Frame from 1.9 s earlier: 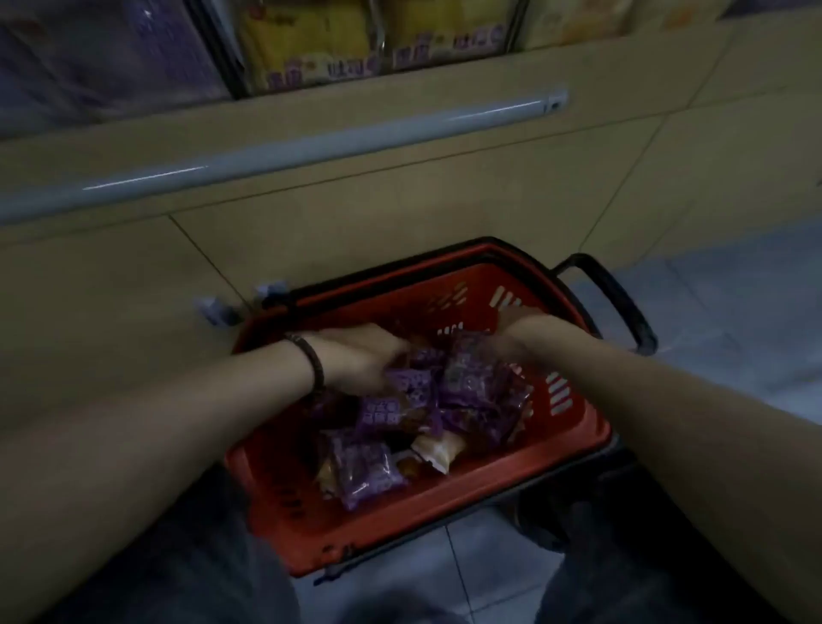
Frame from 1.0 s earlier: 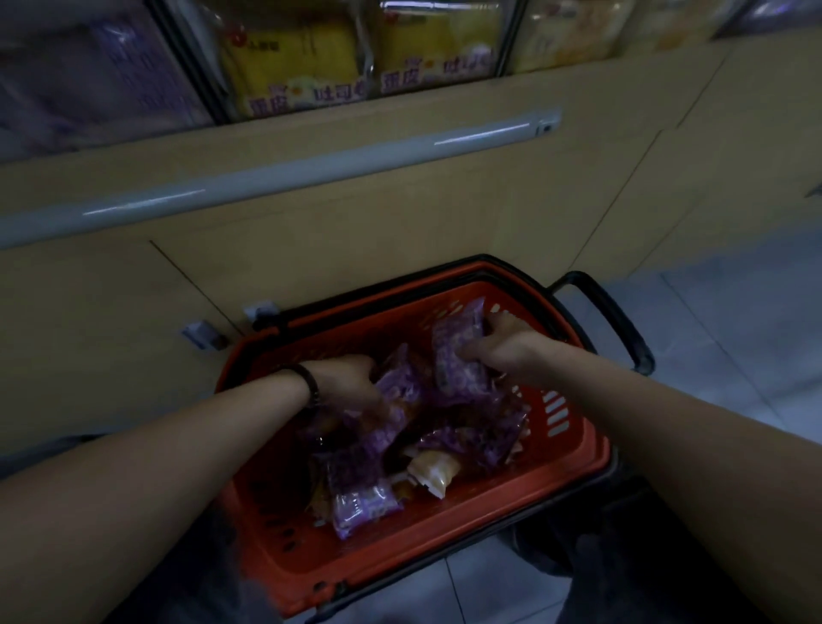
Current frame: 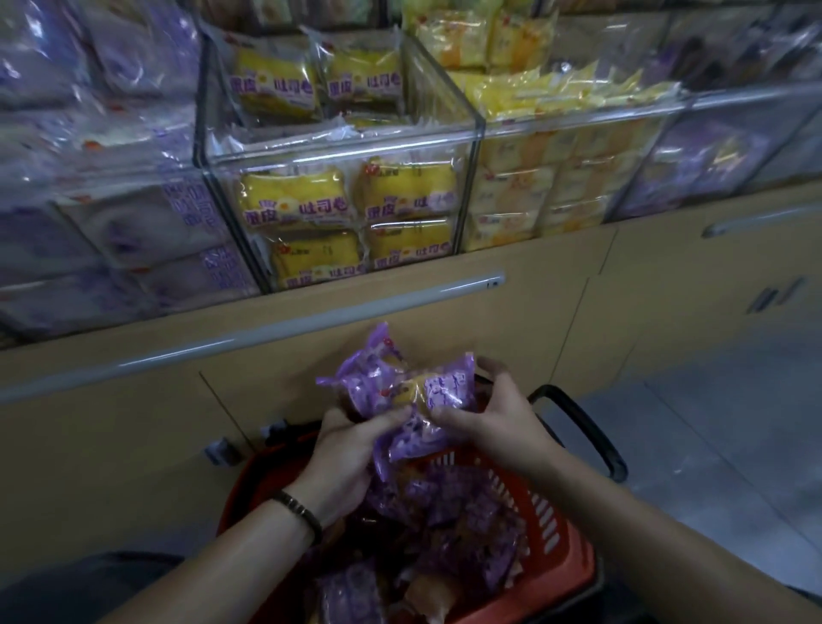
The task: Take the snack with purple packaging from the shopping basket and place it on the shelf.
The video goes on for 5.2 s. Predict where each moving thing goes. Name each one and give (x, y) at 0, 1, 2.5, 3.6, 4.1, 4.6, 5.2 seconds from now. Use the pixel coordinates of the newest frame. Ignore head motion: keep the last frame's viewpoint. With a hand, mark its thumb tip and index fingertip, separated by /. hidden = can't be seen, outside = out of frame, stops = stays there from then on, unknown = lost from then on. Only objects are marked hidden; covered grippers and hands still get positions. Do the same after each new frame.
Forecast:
purple snack packet: (434, 405) (705, 73) (649, 75) hidden hidden hidden hidden
purple snack packet: (370, 378) (576, 22) outside hidden hidden hidden hidden
left hand: (411, 414)/(406, 400) (586, 70)/(567, 1) outside outside outside (483, 302)/(486, 285) (395, 486)/(396, 476)
right hand: (430, 411)/(472, 358) (667, 113)/outside (658, 35)/outside (597, 75)/(581, 74) (688, 0)/outside (513, 261)/(511, 259) (472, 512)/(484, 478)

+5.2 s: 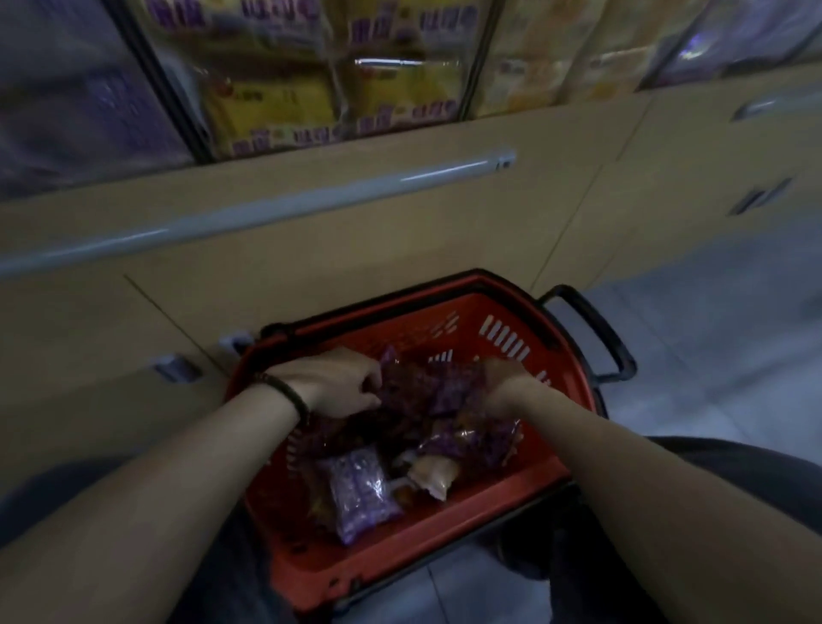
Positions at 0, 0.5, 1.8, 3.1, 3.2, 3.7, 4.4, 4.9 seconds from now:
purple snack packet: hidden hidden (401, 353) outside outside outside outside hidden
purple snack packet: hidden (402, 383) (324, 379) outside outside outside outside outside
left hand: (382, 398)/(382, 388) (388, 406)/(382, 388) (320, 395)/(317, 365) outside outside outside outside outside
right hand: (459, 418)/(468, 384) (461, 412)/(479, 390) (415, 373)/(404, 324) outside outside outside outside outside

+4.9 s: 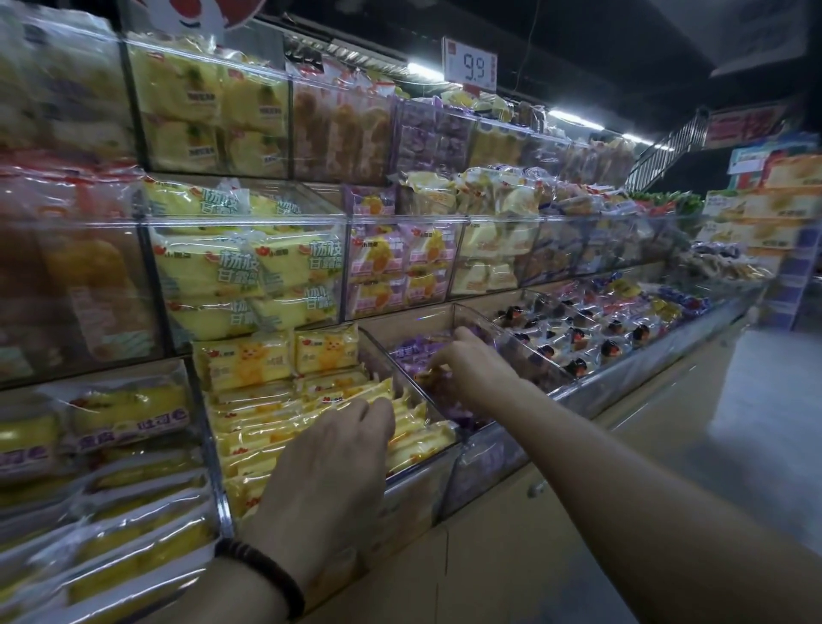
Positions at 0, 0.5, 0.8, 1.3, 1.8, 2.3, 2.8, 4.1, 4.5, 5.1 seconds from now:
left hand: (370, 429)/(389, 434) (370, 417)/(386, 428) (392, 422)/(394, 427) outside outside outside outside outside outside outside
right hand: (450, 383)/(430, 363) (454, 388)/(430, 349) (458, 403)/(453, 387) outside outside outside outside outside outside outside

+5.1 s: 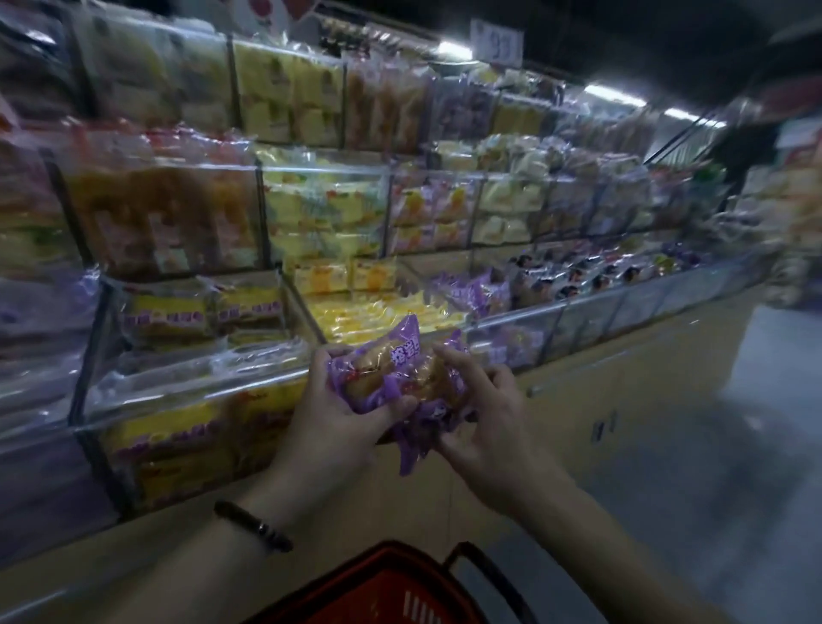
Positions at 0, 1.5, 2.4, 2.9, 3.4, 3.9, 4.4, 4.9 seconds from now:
purple snack packet: (434, 392) (495, 290) hidden hidden hidden hidden hidden hidden
purple snack packet: (376, 369) (443, 263) (460, 288) (477, 289) hidden hidden hidden hidden
left hand: (411, 406)/(367, 359) (445, 264)/(439, 242) (467, 257)/(439, 264) (458, 265)/(456, 268) (363, 580)/(363, 566) outside outside outside
right hand: (424, 430)/(435, 347) (483, 251)/(487, 218) (472, 300)/(459, 285) (493, 284)/(488, 275) (386, 497)/(383, 495) outside outside outside

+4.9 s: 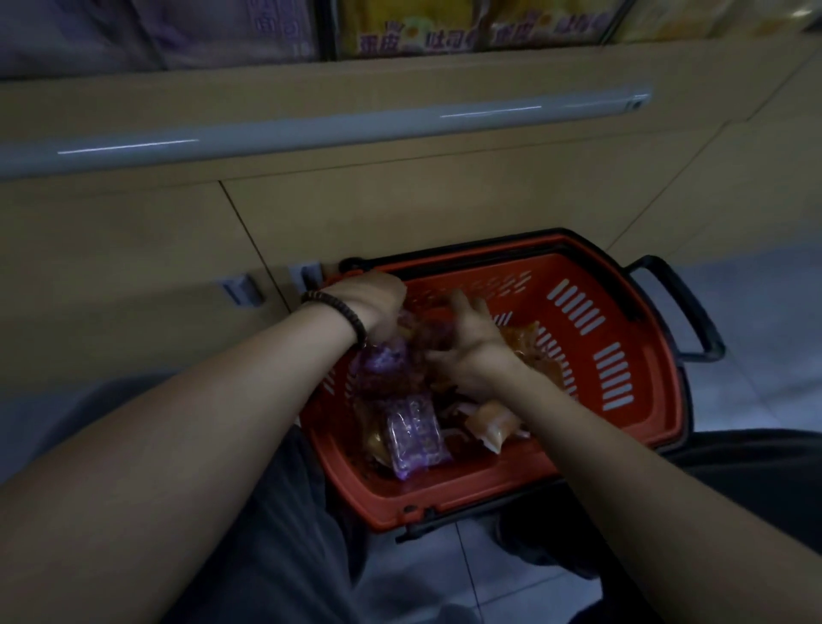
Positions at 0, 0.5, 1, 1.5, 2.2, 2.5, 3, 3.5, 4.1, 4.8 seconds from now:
purple snack packet: (412, 435) (403, 436) (471, 336) (542, 307) outside outside outside outside outside hidden
purple snack packet: (387, 359) (380, 330) (384, 342) (468, 270) outside outside outside outside outside outside
left hand: (398, 334)/(386, 325) (357, 317)/(353, 305) (392, 324)/(395, 295) (501, 272)/(485, 250) outside unknown
right hand: (422, 349)/(442, 305) (399, 432)/(429, 403) (455, 348)/(474, 330) (497, 330)/(529, 265) outside outside outside outside unknown

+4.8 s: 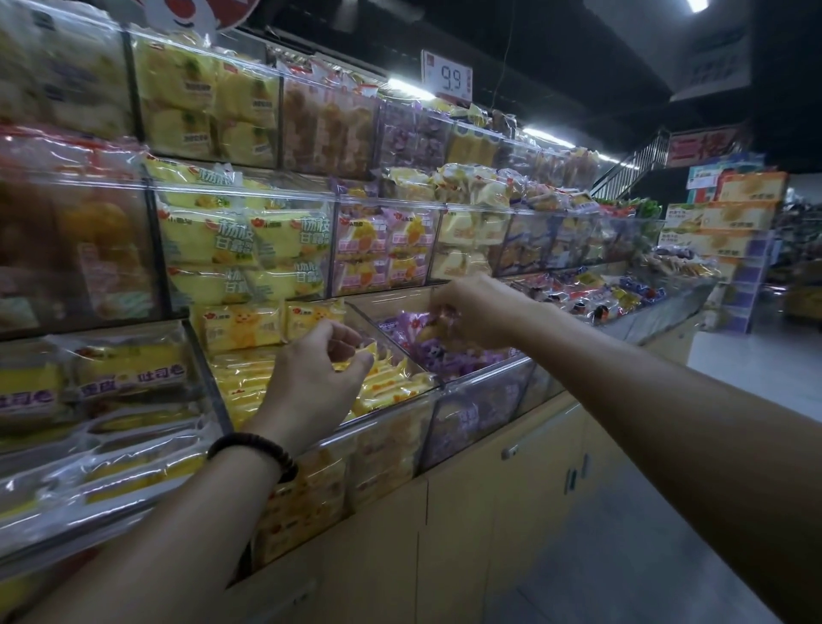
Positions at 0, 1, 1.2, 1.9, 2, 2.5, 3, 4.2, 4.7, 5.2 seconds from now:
purple snack packet: outside outside outside outside outside outside outside (408, 283) (362, 293) (359, 302)
left hand: (370, 347)/(359, 340) (384, 484)/(399, 471) outside outside outside outside outside (348, 429)/(324, 396) (352, 428)/(328, 382) (357, 425)/(333, 376)
right hand: (453, 327)/(435, 320) (405, 440)/(398, 430) (323, 600)/(320, 591) outside outside outside outside (413, 289)/(419, 259) (372, 311)/(376, 273) (379, 391)/(375, 386)

